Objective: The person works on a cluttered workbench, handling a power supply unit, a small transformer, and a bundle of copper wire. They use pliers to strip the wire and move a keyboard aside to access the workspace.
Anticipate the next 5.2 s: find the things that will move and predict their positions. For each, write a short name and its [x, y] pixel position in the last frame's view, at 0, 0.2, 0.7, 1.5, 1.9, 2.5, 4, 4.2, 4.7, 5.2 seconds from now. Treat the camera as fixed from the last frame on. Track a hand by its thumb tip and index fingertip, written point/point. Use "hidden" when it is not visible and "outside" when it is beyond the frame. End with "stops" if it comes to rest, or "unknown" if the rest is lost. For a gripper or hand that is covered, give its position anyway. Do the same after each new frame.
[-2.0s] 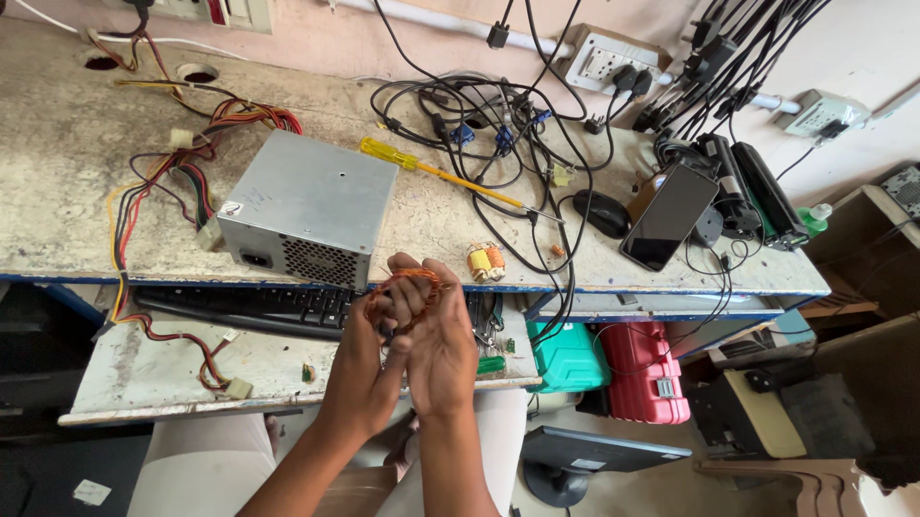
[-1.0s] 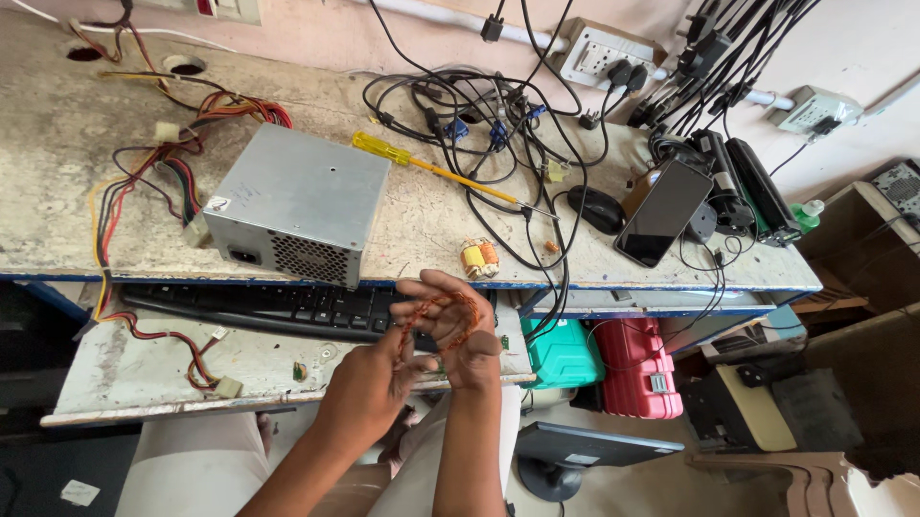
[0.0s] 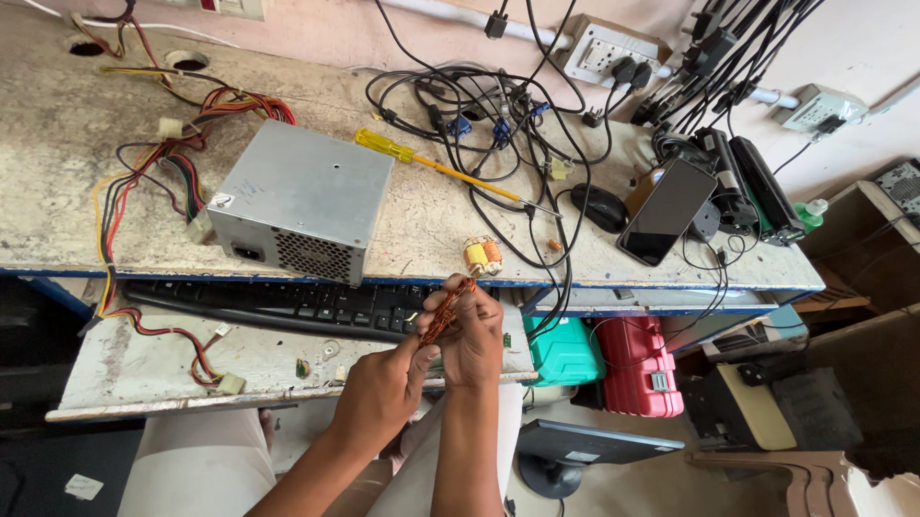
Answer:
copper wire bundle: [444, 312] [446, 311] [436, 318] [442, 319] [455, 371] [448, 335] [436, 344] [436, 343] [434, 342] [416, 341]
left hand: [434, 351]/[421, 346] [436, 355]/[427, 342] [424, 358]/[419, 354] [418, 359]/[413, 374] [421, 393]/[461, 425] [433, 384]/[446, 384] [414, 383]/[414, 394] [410, 372]/[416, 386] [419, 390]/[400, 385] [391, 363]/[382, 343]
right hand: [469, 295]/[449, 288] [472, 295]/[449, 288] [454, 297]/[431, 279] [463, 298]/[453, 288] [491, 313]/[463, 299] [479, 295]/[457, 276] [461, 304]/[455, 286] [467, 309]/[461, 289] [458, 311]/[457, 299] [444, 323]/[443, 311]

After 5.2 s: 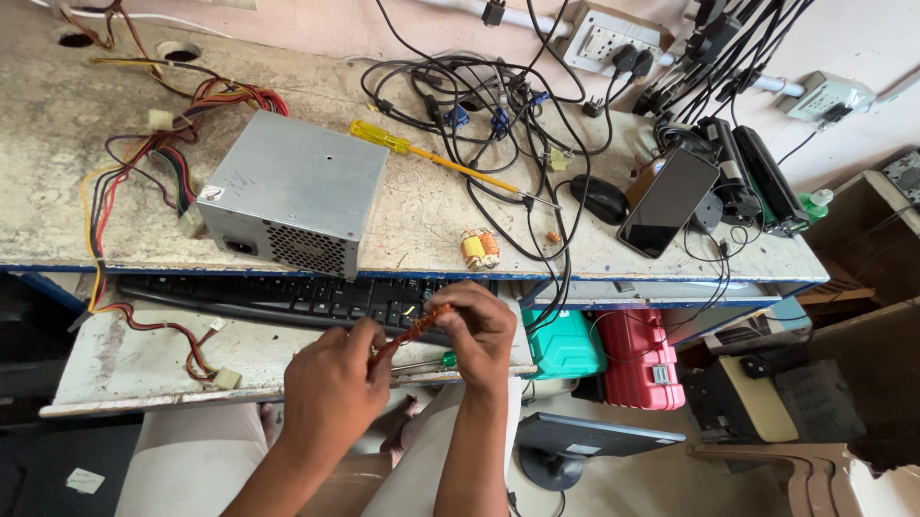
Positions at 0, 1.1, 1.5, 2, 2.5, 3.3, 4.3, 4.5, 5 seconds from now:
copper wire bundle: [410, 332] [422, 325] [408, 341] [429, 387] [415, 368] [425, 386] [419, 376] [400, 348] [431, 382]
left hand: [385, 353]/[375, 333] [386, 358]/[376, 348] [373, 384]/[373, 378] [397, 429]/[415, 443] [422, 426]/[401, 434] [377, 395]/[419, 408] [414, 421]/[391, 413] [377, 376]/[380, 366] [396, 401]/[438, 427]
right hand: [438, 314]/[437, 302] [465, 285]/[464, 289] [462, 285]/[454, 288] [460, 315]/[445, 316] [432, 330]/[426, 326] [455, 311]/[438, 309] [425, 334]/[426, 328] [418, 314]/[423, 317] [461, 313]/[445, 309]

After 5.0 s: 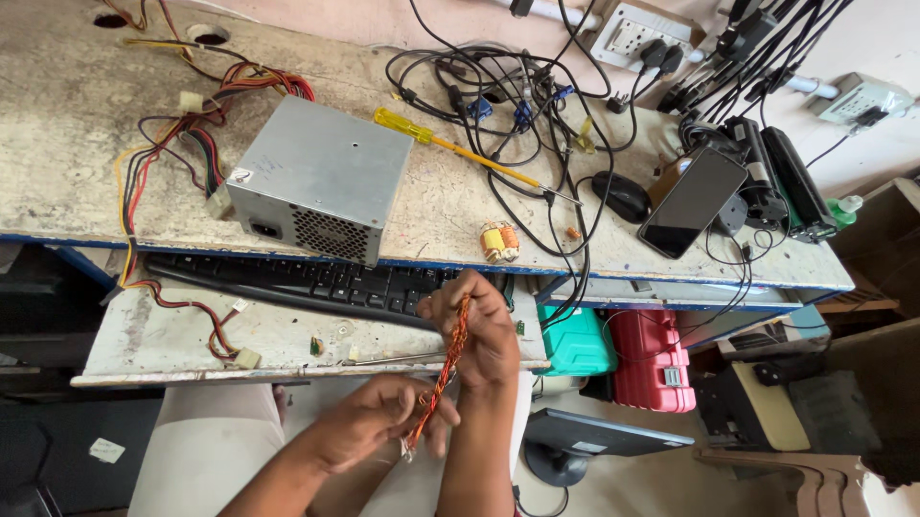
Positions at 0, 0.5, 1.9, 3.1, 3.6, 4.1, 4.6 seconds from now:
copper wire bundle: [443, 376] [428, 354] [434, 365] [419, 337] [417, 338] [440, 311] [421, 320]
left hand: [408, 394]/[448, 422] [429, 386]/[407, 396] [426, 389]/[438, 400] [391, 366]/[387, 385] [391, 359]/[398, 386] [368, 348]/[382, 307] [363, 345]/[379, 317]
right hand: [476, 308]/[459, 304] [453, 305]/[457, 307] [457, 304]/[449, 301] [439, 336]/[432, 305] [438, 332]/[429, 310] [484, 290]/[491, 280] [467, 286]/[466, 286]

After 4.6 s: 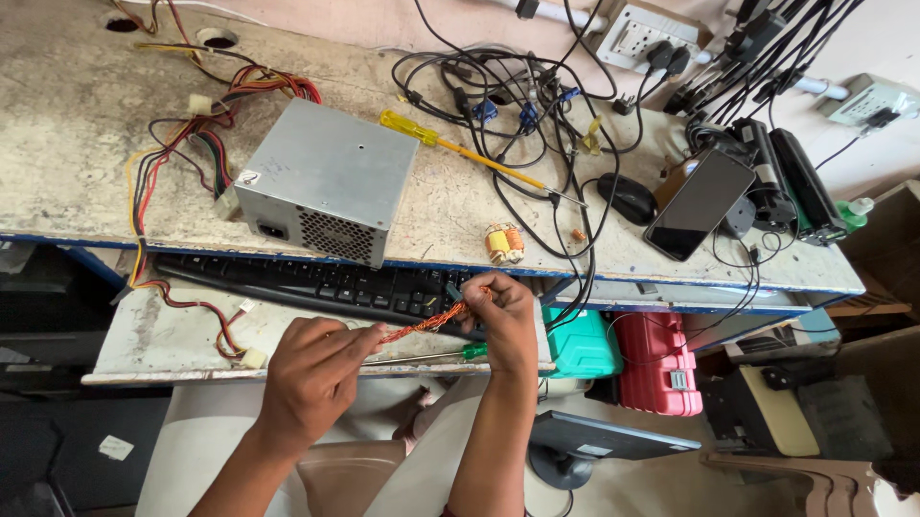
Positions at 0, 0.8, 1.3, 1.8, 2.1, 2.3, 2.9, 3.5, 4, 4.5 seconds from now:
copper wire bundle: [423, 325] [540, 250] [537, 250] [552, 244] [578, 229] [564, 218] [547, 192] [540, 182] [650, 306] hidden
multicoloured power cable bundle: [141, 240] [141, 240] [195, 257] [154, 254] [146, 253] [134, 251] [120, 238] [115, 235] [137, 270] [134, 251]
left hand: [364, 350]/[380, 322] [279, 336]/[220, 297] [343, 373]/[320, 315] [285, 334]/[268, 286] [286, 333]/[267, 296] [281, 331]/[261, 297] [271, 327]/[254, 296] [261, 323]/[247, 296] [266, 319]/[253, 290] [269, 322]/[255, 295]
right hand: [469, 290]/[468, 291] [580, 281]/[581, 278] [575, 279]/[576, 276] [559, 278]/[572, 291] [584, 258]/[595, 271] [563, 245]/[573, 236] [560, 228]/[570, 210] [539, 210]/[546, 195] [645, 344]/[660, 328] [584, 288]/[593, 287]

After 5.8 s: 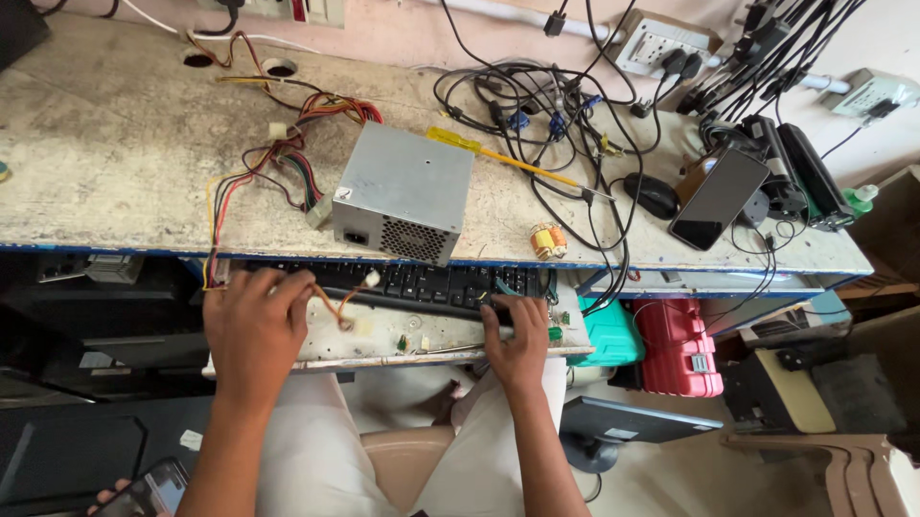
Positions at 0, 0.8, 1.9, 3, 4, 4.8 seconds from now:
green-handled screwdriver: [482, 345] [482, 345] [482, 345] [517, 340] [509, 351] [614, 212]
teal-handled pliers: [510, 292] [510, 292] [510, 292] [527, 331] [528, 357] [597, 198]
multicoloured power cable bundle: [216, 247] [163, 137] [295, 149] stops
left hand: [308, 294]/[309, 280] [304, 261]/[292, 259] [312, 305]/[289, 296] [306, 303]/[281, 293] [306, 303]/[287, 296] [304, 301]/[285, 300]
right hand: [487, 309]/[496, 300] [451, 335]/[451, 322] [649, 299]/[653, 296] [528, 341]/[535, 319] [522, 372]/[531, 341] [599, 213]/[621, 193]

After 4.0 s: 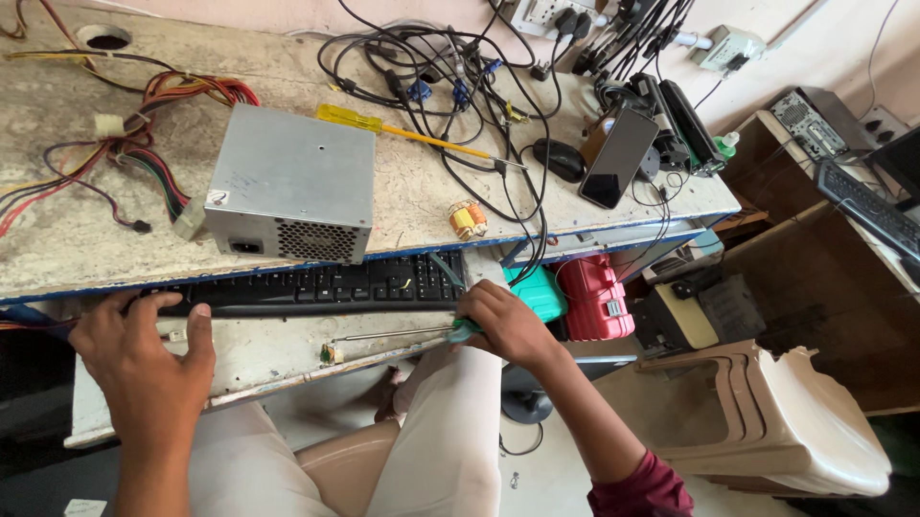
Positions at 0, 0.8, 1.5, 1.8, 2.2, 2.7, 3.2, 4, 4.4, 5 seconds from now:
grey power supply unit: [292, 182] [292, 182] [292, 182] [292, 182] [292, 182] [93, 110] [93, 120] stops
small yellow transformer: [467, 218] [467, 218] [577, 265] hidden hidden hidden hidden hidden hidden hidden
green-handled screwdriver: [443, 329] [526, 172] [518, 172] stops
teal-handled pliers: [463, 330] [508, 159] [501, 156] stops
black keyboard: [299, 287] [299, 287] [299, 287] [299, 287] [299, 287] [299, 287] [299, 287] [299, 287] [288, 290] [279, 291]
left hand: [201, 320]/[174, 317] [198, 319]/[171, 322] [193, 327]/[172, 330] [204, 323]/[177, 325] [195, 314]/[166, 303] [188, 311]/[170, 308] [181, 320]/[179, 320] [186, 318]/[179, 314] [165, 325]/[172, 311] [108, 326]/[116, 316]
right hand: [459, 347]/[463, 315] [512, 174]/[532, 150] [576, 266]/[588, 259] [539, 260]/[552, 246] [486, 274]/[489, 254] [253, 227]/[252, 183] [494, 290]/[478, 264] [458, 309]/[454, 299] [355, 352]/[322, 340] [350, 357]/[321, 350]

